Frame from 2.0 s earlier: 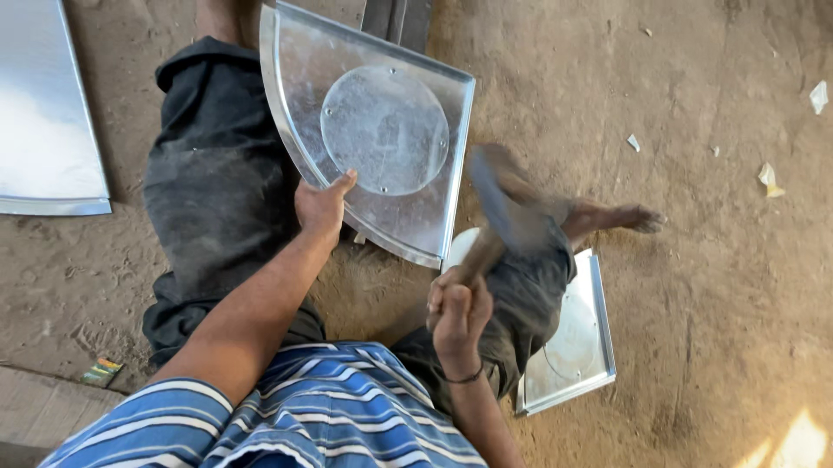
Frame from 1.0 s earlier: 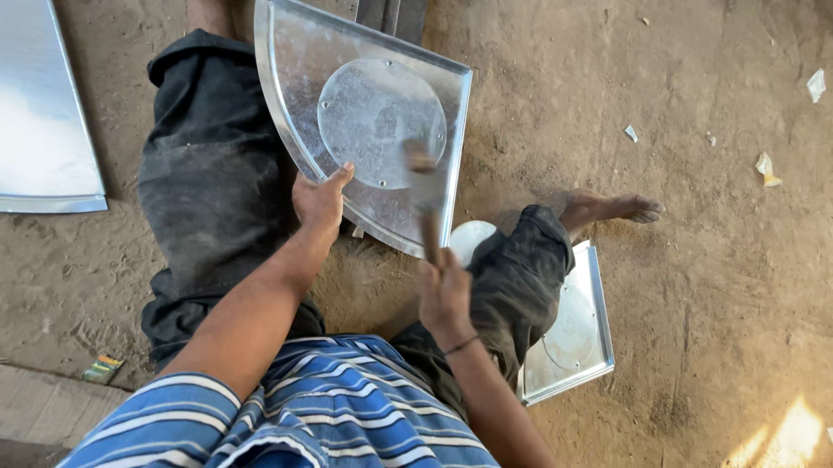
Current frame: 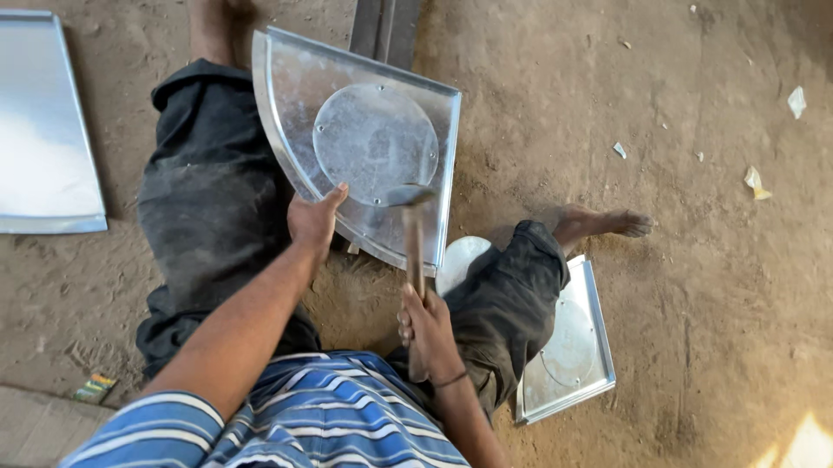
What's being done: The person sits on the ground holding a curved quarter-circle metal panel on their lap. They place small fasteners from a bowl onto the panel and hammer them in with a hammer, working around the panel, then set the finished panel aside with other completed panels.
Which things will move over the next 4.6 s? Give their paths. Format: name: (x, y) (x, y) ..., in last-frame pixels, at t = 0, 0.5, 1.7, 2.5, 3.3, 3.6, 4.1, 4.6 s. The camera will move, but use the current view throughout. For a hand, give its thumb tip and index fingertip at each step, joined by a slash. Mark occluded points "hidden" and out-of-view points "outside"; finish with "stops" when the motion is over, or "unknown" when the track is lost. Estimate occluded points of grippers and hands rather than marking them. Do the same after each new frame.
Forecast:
quarter-circle metal panel with riveted disc: (367, 146) (397, 115) (367, 148) stops
wooden-handled hammer: (415, 254) (564, 263) (435, 296) (473, 265) (545, 279) (416, 248) (410, 233) (416, 250)
small metal punch: hidden hidden (335, 195) (382, 195) (353, 140) (350, 165) stops
left hand: (344, 190)/(328, 187) (378, 149)/(343, 170) (332, 189)/(338, 184) (383, 206)/(387, 191) (379, 148)/(358, 153) (359, 182)/(346, 164) stops
right hand: (410, 292)/(408, 311) (698, 391)/(655, 355) (421, 309)/(417, 314) (443, 285)/(432, 273) (525, 333)/(494, 308) (411, 271)/(403, 287) (416, 261)/(414, 280) (407, 271)/(398, 287)

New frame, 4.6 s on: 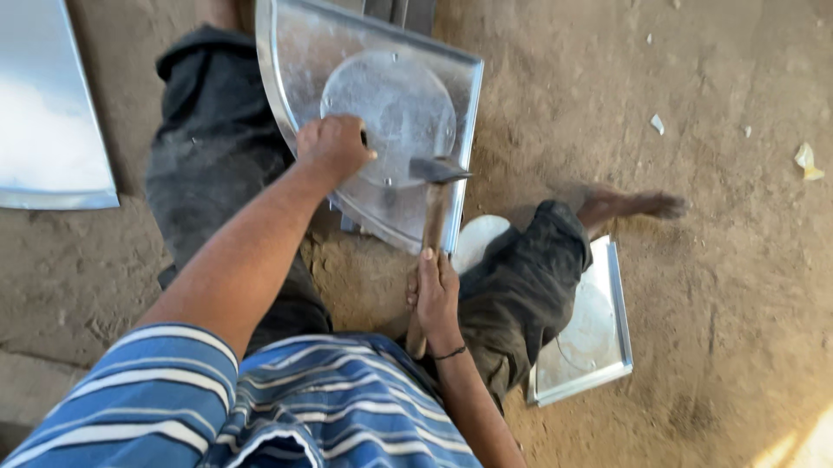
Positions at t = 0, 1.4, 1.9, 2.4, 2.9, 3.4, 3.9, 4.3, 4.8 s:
wooden-handled hammer: (433, 231) hidden hidden hidden (488, 229) (419, 211) (414, 227) (443, 222) (387, 295)
small metal punch: (364, 137) hidden hidden (356, 152) (367, 150) (365, 151) (365, 149) (363, 149) (373, 154)
left hand: (374, 158)/(359, 136) (397, 181)/(366, 157) (397, 178)/(363, 152) (379, 176)/(366, 137) (362, 163)/(364, 147) (357, 165)/(361, 152) (357, 162)/(361, 145) (358, 165)/(359, 143) (382, 171)/(365, 152)

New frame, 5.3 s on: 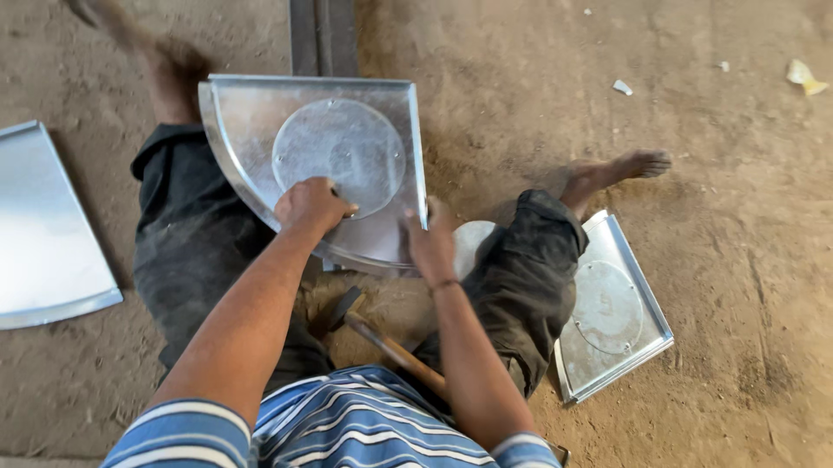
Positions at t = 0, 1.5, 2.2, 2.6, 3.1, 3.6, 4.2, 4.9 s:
quarter-circle metal panel with riveted disc: (332, 161) (619, 307) (620, 305) (606, 295) stops
small metal punch: (335, 192) (348, 267) (213, 312) (128, 339) (99, 307) (84, 266) hidden hidden
plain quarter-circle metal panel: (42, 234) (42, 234) (42, 234) (42, 234) outside (73, 114) (328, 194) (299, 188)
left hand: (356, 210)/(330, 195) (358, 266)/(346, 258) (221, 241)/(225, 262) (76, 324)/(89, 313) (13, 286)/(57, 276) (49, 202)/(52, 197) (222, 213)/(194, 231) (305, 280)/(293, 275)
right hand: (409, 212)/(426, 199) (617, 375)/(627, 375) (612, 363)/(642, 373) (530, 268)/(551, 264) (542, 281)/(553, 277) (546, 294)/(552, 289) (548, 277)/(561, 270) (462, 267)/(465, 251)

